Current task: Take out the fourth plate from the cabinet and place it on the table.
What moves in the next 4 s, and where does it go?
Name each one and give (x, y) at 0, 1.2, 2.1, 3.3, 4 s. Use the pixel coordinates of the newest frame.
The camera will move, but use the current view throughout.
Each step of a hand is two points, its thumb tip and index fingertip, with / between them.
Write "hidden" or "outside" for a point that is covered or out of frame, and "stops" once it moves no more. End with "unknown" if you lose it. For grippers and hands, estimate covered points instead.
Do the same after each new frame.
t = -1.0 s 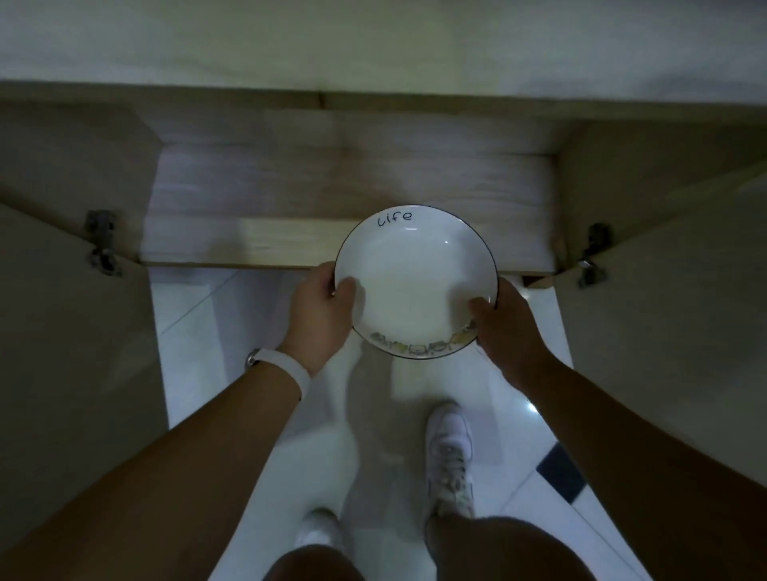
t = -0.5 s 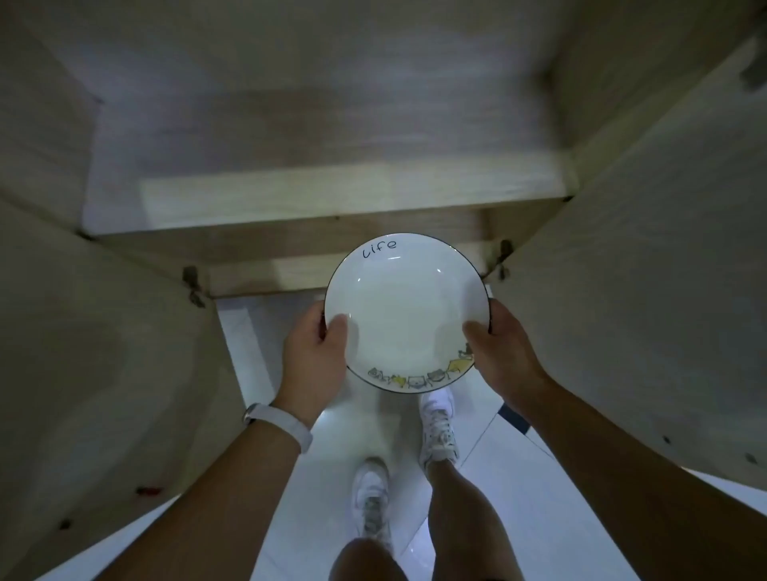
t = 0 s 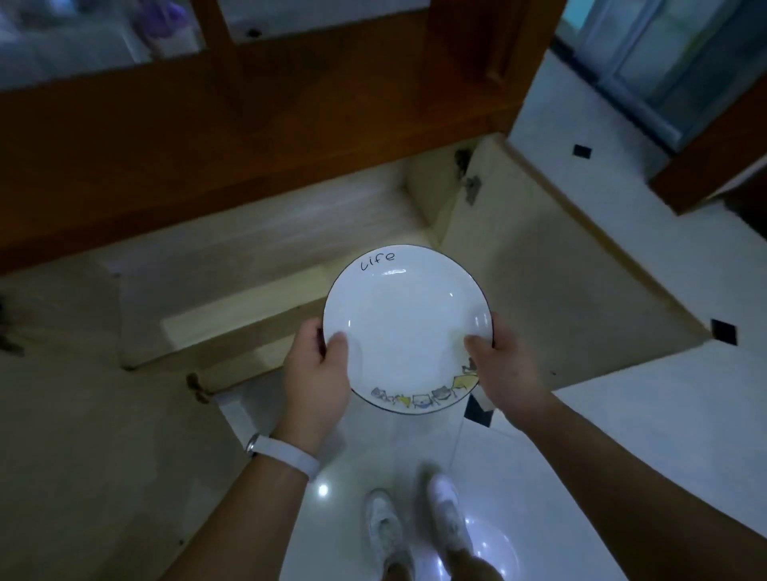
white plate with Life lettering and cartoon cats: (407, 329) outside hidden hidden hidden
left hand: (341, 331)/(344, 329) outside unknown

